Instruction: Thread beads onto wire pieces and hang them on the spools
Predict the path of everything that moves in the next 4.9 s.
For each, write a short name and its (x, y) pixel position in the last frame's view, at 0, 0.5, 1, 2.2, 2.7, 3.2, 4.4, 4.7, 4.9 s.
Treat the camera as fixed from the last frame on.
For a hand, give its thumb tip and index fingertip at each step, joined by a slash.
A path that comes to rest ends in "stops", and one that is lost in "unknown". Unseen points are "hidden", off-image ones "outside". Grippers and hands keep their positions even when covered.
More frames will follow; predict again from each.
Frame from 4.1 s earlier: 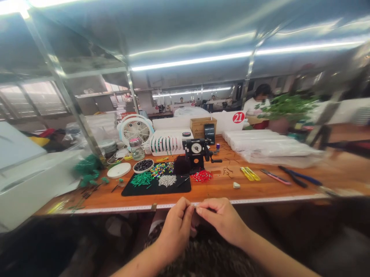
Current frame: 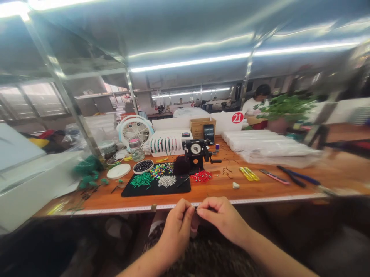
thin dark cord piece: (195, 209) (196, 209) (197, 208) (200, 210) (201, 205) (197, 206) (194, 213) (191, 222) (191, 225)
thin metal needle: (183, 183) (183, 183) (183, 183) (186, 180) (188, 190) (193, 214) (192, 215) (190, 213) (185, 212)
left hand: (193, 207)/(193, 220) (193, 208)/(194, 220) (194, 204)/(190, 217) (188, 191)/(189, 197) (186, 192)/(189, 191) (195, 220)/(198, 205) (194, 218)/(196, 207) (194, 217)/(191, 222) (188, 216)/(187, 226)
right hand: (198, 211)/(201, 220) (198, 209)/(201, 217) (200, 208)/(204, 217) (201, 210)/(206, 220) (204, 205)/(203, 212) (203, 213)/(199, 217) (202, 219)/(198, 225) (196, 223)/(197, 233) (197, 217)/(195, 229)

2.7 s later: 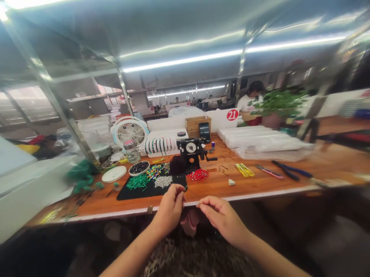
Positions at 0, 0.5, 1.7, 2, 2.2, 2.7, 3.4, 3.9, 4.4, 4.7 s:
thin dark cord piece: (197, 205) (192, 207) (190, 214) (187, 222) (187, 226) (187, 232) (191, 230) (184, 220) (181, 215) (181, 218)
thin metal needle: (184, 190) (189, 214) (188, 216) (186, 214) (180, 213) (183, 217) (189, 222) (183, 216) (179, 206) (177, 208)
blue-handled pliers: (290, 171) (290, 171) (290, 171) (290, 171) (290, 171) (290, 171) (290, 171) (290, 171) (286, 165) (231, 203)
left hand: (182, 192)/(185, 192) (190, 220)/(194, 206) (190, 219)/(192, 207) (189, 218)/(187, 223) (183, 217)/(183, 227) (185, 223)/(184, 231) (190, 227)/(188, 237) (186, 223)/(184, 232) (183, 212)/(184, 218) (183, 213)/(182, 218)
right hand: (200, 204)/(199, 212) (198, 213)/(195, 217) (198, 219)/(195, 226) (192, 223)/(193, 233) (193, 218)/(191, 229) (189, 236)/(191, 243) (195, 233)/(200, 240) (246, 174)/(246, 172) (283, 167)/(289, 171) (235, 208)/(242, 220)

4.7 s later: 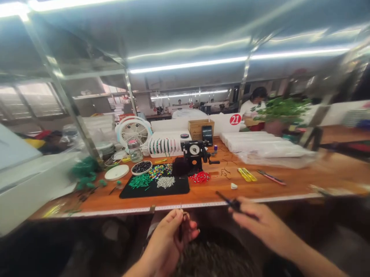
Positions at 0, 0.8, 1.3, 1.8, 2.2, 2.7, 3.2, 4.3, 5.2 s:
thin dark cord piece: (184, 219) (182, 219) (184, 221) (184, 222) (183, 227) stops
thin metal needle: (181, 209) (180, 211) (180, 212) (180, 212) (182, 216) stops
blue-handled pliers: (236, 205) (202, 232) (204, 234) (204, 234) (207, 242) (204, 239) (204, 241) (205, 235) (209, 242)
left hand: (187, 213)/(185, 218) (185, 215)/(186, 222) (185, 215)/(187, 223) (185, 216)/(187, 225) (184, 219)/(181, 237) (186, 218)/(181, 232) (185, 218)/(180, 233) (187, 219)/(179, 234) (184, 218)/(182, 233)
right hand: (238, 211)/(245, 223) (205, 239)/(202, 253) (206, 244)/(208, 260) (207, 244)/(214, 262) (212, 254)/(227, 268) (208, 252)/(218, 269) (208, 253)/(223, 267) (211, 247)/(210, 253) (212, 252)/(223, 269)

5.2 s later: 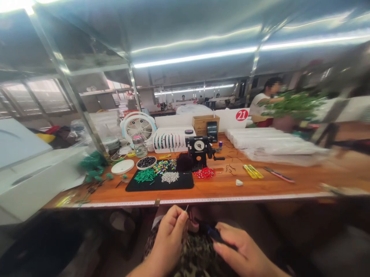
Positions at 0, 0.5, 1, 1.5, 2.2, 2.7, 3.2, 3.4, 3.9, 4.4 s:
thin dark cord piece: (188, 218) (189, 217) (189, 210) (197, 205) (201, 221) (198, 224) (197, 220) (197, 209) (200, 201) (202, 200)
thin metal needle: (187, 209) (188, 208) (188, 201) (197, 199) (197, 213) (197, 214) (195, 209) hidden hidden hidden
blue-handled pliers: (214, 234) (214, 228) (283, 169) (298, 164) (306, 174) stops
left hand: (189, 211)/(186, 225) (193, 215)/(186, 226) (193, 210)/(185, 216) (202, 204)/(198, 215) (201, 214)/(193, 227) (201, 218)/(194, 231) (198, 212)/(193, 225) (191, 203)/(189, 213) (194, 200)/(193, 206) (196, 199)/(195, 206)
right hand: (216, 243)/(226, 259) (215, 237)/(216, 250) (280, 175)/(282, 182) (283, 164)/(287, 166) (206, 228)/(211, 236) (201, 229)/(204, 232) (200, 222)/(204, 227) (204, 211)/(207, 218) (209, 201)/(210, 209) (210, 199)/(210, 207)

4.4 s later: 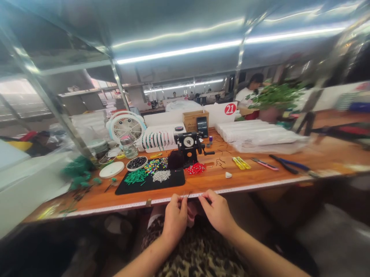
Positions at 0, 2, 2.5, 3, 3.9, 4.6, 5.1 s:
thin dark cord piece: (193, 197) hidden (206, 201) (208, 213) (201, 188) (212, 176) (217, 162)
red-handled thread snips: (265, 164) (223, 195) (222, 190) (220, 199) (208, 196) (218, 181) (253, 155)
right hand: (201, 196)/(201, 203) (209, 200)/(209, 206) (212, 198)/(211, 206) (212, 206)/(219, 216) (212, 191)/(208, 210) (221, 175)/(216, 192) (257, 153)/(248, 165)

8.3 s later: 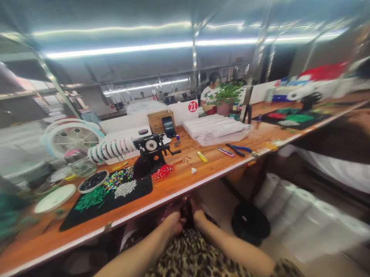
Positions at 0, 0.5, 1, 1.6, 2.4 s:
thin dark cord piece: hidden hidden (194, 215) (192, 211) (154, 228)
thin metal needle: hidden hidden hidden (193, 206) (148, 220)
yellow lighter: hidden hidden (209, 205) (208, 156) (209, 165)
right hand: (190, 195)/(187, 206) (191, 195)/(187, 207) (214, 201)/(206, 212) (207, 153)/(207, 157) (161, 228)/(164, 238)

